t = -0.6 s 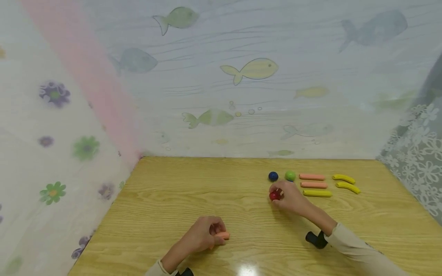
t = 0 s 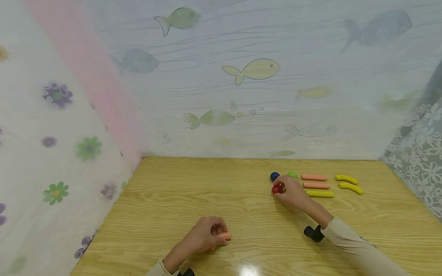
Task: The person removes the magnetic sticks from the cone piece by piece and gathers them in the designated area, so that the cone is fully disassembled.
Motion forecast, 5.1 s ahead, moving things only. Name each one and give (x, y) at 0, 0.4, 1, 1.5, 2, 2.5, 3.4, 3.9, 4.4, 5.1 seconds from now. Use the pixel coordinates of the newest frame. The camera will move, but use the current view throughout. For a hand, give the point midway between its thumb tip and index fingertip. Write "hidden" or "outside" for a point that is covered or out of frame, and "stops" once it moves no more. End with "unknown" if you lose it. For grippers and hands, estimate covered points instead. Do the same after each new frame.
curved pink magnetic stick: (224, 236) (224, 236) (224, 236) (224, 236) (224, 236) (224, 236) (222, 238) (222, 237) (225, 238) (233, 241)
right hand: (273, 190) (271, 189) (272, 186) (272, 186) (271, 187) (272, 187) (273, 187) (270, 190) (250, 221) (236, 242)

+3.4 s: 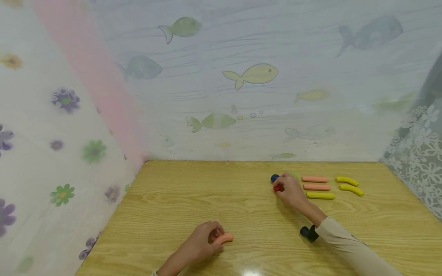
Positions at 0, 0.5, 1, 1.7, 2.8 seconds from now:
curved pink magnetic stick: (224, 238) (223, 238) (226, 238) (235, 242) (324, 205)
left hand: (223, 242) (221, 242) (224, 241) (229, 241) (212, 226)
right hand: (273, 189) (271, 191) (251, 222) (237, 242) (322, 206)

